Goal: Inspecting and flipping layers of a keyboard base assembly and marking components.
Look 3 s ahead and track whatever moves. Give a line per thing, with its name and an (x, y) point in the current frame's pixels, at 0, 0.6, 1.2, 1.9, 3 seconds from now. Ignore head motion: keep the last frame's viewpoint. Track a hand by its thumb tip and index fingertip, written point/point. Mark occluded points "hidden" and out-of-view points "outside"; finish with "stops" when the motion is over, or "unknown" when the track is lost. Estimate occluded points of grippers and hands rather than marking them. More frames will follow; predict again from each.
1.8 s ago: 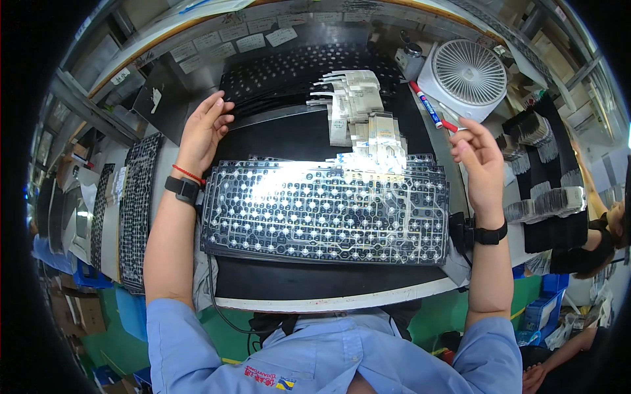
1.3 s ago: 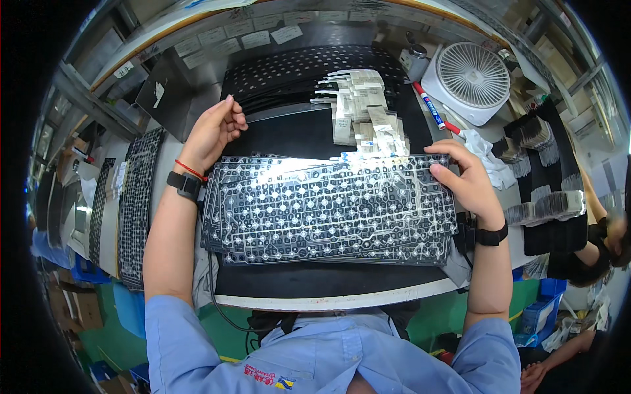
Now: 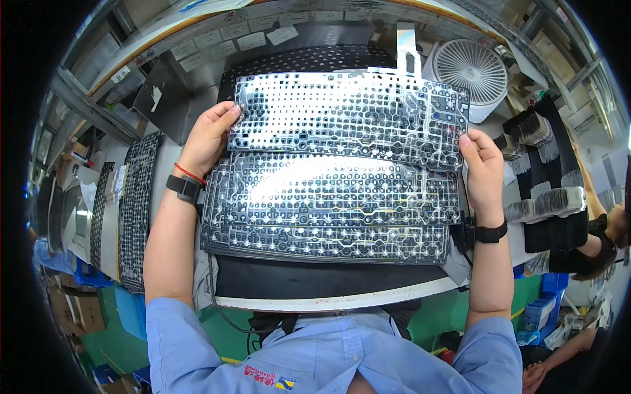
keyboard membrane sheet with black backing: (350, 116) (350, 122) (310, 72) stops
keyboard membrane sheet with black backing: (343, 187) (343, 187) (343, 187) (351, 161) (351, 113)
left hand: (238, 107)/(247, 109) (227, 101)/(241, 88) (215, 95)/(225, 99) (238, 108)/(251, 118) (248, 149)/(262, 105)

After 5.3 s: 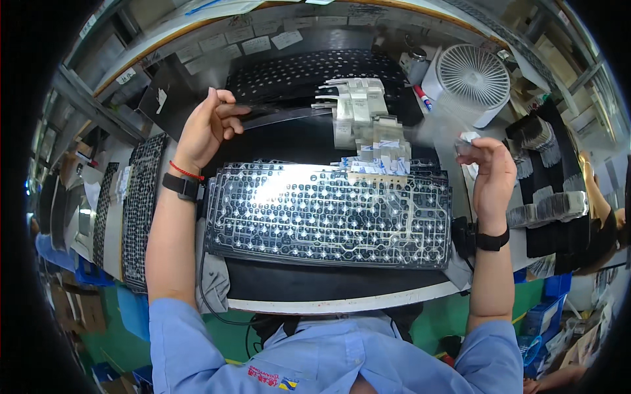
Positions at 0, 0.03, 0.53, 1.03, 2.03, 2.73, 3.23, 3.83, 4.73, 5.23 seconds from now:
keyboard membrane sheet with black backing: (350, 116) (350, 131) (333, 72) (316, 69) (316, 69) hidden hidden hidden hidden hidden
keyboard membrane sheet with black backing: (333, 217) (333, 217) (333, 217) (346, 200) (358, 116) (353, 115) (319, 71) stops
keyboard membrane sheet with black backing: hidden hidden hidden hidden (333, 214) (333, 214) (335, 212) (345, 188) (344, 188) (351, 170)
left hand: (221, 94)/(237, 98) (221, 93)/(239, 97) (222, 98)/(231, 101) (232, 102)/(247, 102) (233, 107)/(241, 114) (235, 101)/(243, 106) (230, 102)/(241, 96) (301, 184)/(306, 120) (293, 145)/(294, 140) (77, 115)/(81, 111)
right hand: (487, 144)/(479, 134) (490, 144)/(481, 134) (463, 147)/(463, 129) (441, 162)/(439, 148) (476, 139)/(466, 136) (465, 149)/(474, 122) (426, 192)/(425, 163) (443, 171)/(442, 150) (441, 173)/(441, 150) (445, 159)/(443, 141)

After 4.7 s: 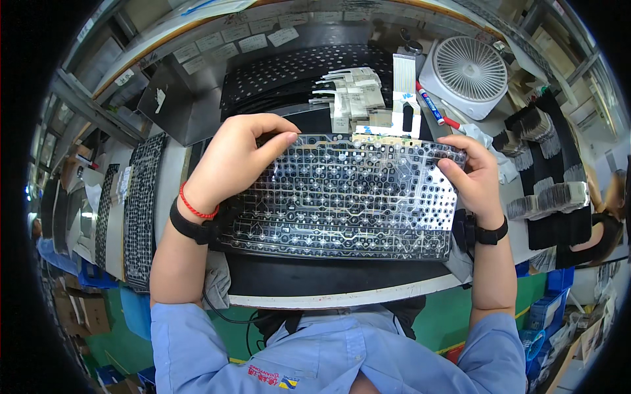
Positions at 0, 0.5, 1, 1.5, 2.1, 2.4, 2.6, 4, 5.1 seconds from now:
keyboard membrane sheet with black backing: (343, 181) (350, 164) (352, 160) (355, 135) (362, 96) (353, 134) (359, 131) (316, 61) (316, 61)
keyboard membrane sheet with black backing: hidden (337, 213) (337, 213) (337, 213) (337, 213) (337, 213) (337, 213) (355, 138) (356, 112)
left hand: (291, 139)/(292, 135) (78, 113)/(82, 109) unknown
right hand: (440, 164)/(439, 142) (443, 151)/(441, 133) (446, 147)/(444, 128) (457, 132)/(453, 116) (468, 128)/(459, 124) (460, 136)/(462, 118) (464, 134)/(469, 113) (451, 139)/(450, 126) (461, 139)/(463, 124)

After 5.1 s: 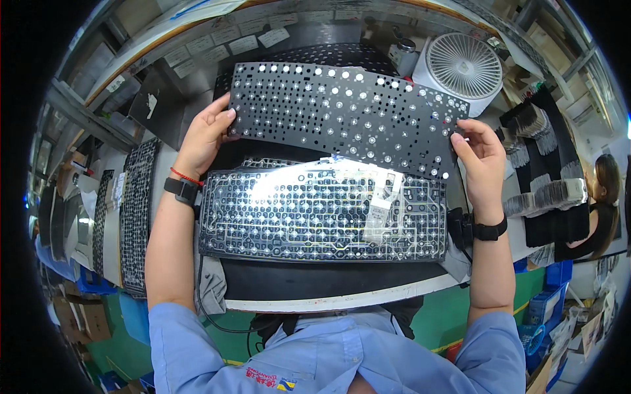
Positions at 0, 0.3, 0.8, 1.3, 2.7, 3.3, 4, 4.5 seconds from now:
keyboard membrane sheet with black backing: (347, 112) (328, 91) (306, 64) stops
keyboard membrane sheet with black backing: (323, 213) (323, 213) (331, 204) (341, 193) (342, 170) (338, 168) (335, 128) (343, 102)
left hand: (230, 106)/(243, 99) (216, 102)/(226, 107) (220, 105)/(232, 99) (158, 99)/(186, 82) unknown
right hand: (455, 138)/(457, 122) (453, 140)/(454, 117) (421, 177)/(419, 146) (435, 161)/(434, 141) (432, 149)/(433, 130) (433, 146)/(432, 129) (449, 134)/(443, 125) (460, 132)/(454, 127)

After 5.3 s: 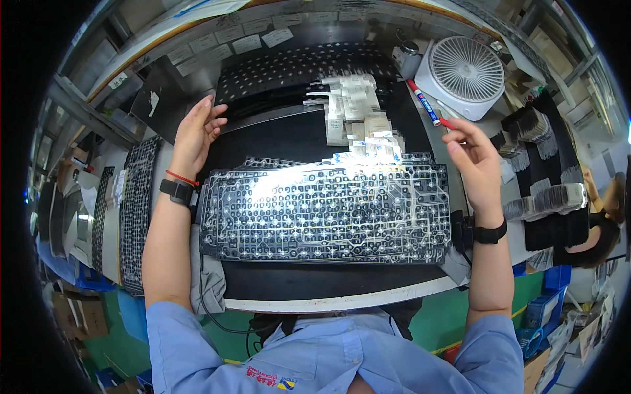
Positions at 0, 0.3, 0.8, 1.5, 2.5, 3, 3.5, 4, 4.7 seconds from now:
keyboard membrane sheet with black backing: (328, 212) (336, 205) (350, 148) (345, 112) (305, 68) stops
keyboard membrane sheet with black backing: hidden hidden (323, 216) (323, 216) (324, 212) (345, 160) (340, 127) (345, 112) (345, 115)
left hand: (208, 101)/(217, 99) (215, 108)/(226, 104) (244, 128)/(248, 134) (207, 103)/(229, 111) (217, 106)/(228, 101) (234, 113)/(250, 127) (231, 113)/(238, 117) (219, 108)/(228, 117) (226, 107)/(234, 115)
right hand: (449, 147)/(450, 121) (425, 173)/(422, 150) (454, 135)/(451, 127) (473, 132)/(465, 126) (419, 195)/(417, 157) (452, 136)/(450, 130) (458, 133)/(448, 127) (463, 135)/(454, 133) (460, 140)/(467, 111)

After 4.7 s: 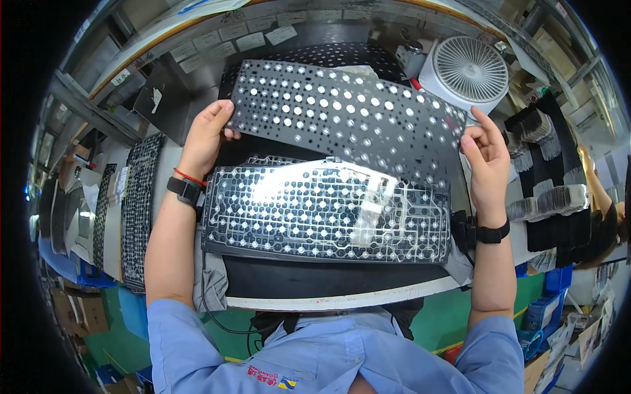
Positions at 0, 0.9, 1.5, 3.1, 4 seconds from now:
keyboard membrane sheet with black backing: (350, 113) (312, 68) stops
keyboard membrane sheet with black backing: (329, 213) (346, 156) (345, 160) (342, 162) (348, 127)
left hand: (230, 104)/(238, 112) (240, 114)/(253, 118) (240, 117)/(248, 92) (38, 217)/(56, 252) (237, 114)/(244, 111)
right hand: (464, 139)/(472, 111) (447, 146)/(446, 132) (448, 147)/(449, 128) (445, 144)/(444, 125) (458, 135)/(453, 125)

